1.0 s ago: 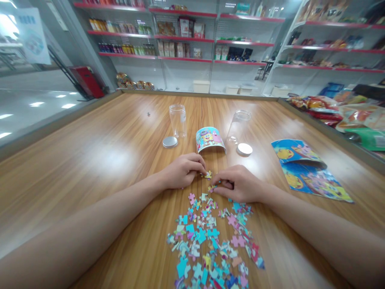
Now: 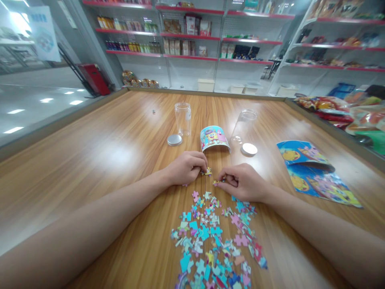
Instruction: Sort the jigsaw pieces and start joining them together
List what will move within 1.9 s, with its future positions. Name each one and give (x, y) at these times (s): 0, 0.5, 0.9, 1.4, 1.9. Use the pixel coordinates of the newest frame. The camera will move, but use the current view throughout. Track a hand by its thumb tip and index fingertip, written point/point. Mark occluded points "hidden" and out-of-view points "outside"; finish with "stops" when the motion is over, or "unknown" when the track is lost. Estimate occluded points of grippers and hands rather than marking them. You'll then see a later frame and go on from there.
bright yellow jigsaw piece: (210, 257) (210, 257) (210, 255) (210, 253) (209, 244)
right hand: (219, 186)/(221, 183) (224, 174)/(226, 175) (214, 266)/(210, 255) (214, 266)/(211, 252) (211, 257)/(217, 239)

